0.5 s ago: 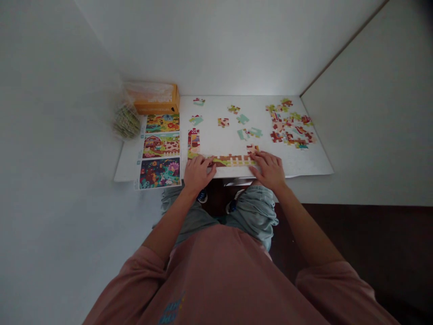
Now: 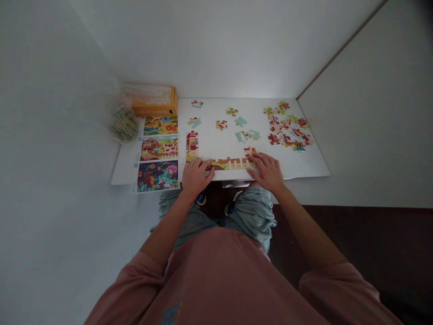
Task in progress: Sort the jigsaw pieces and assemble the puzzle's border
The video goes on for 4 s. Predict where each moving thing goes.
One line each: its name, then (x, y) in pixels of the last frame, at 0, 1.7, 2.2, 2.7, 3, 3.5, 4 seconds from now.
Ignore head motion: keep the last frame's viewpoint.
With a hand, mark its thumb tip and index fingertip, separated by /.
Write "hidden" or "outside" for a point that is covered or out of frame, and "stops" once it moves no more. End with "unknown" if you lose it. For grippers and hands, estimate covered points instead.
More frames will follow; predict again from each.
red and yellow jigsaw piece: (221, 125) (257, 135) (283, 148) (280, 148) stops
right hand: (255, 170)/(252, 157) (257, 138)/(262, 125) (278, 147)/(284, 145) (278, 148)/(285, 143) (276, 149)/(283, 145) stops

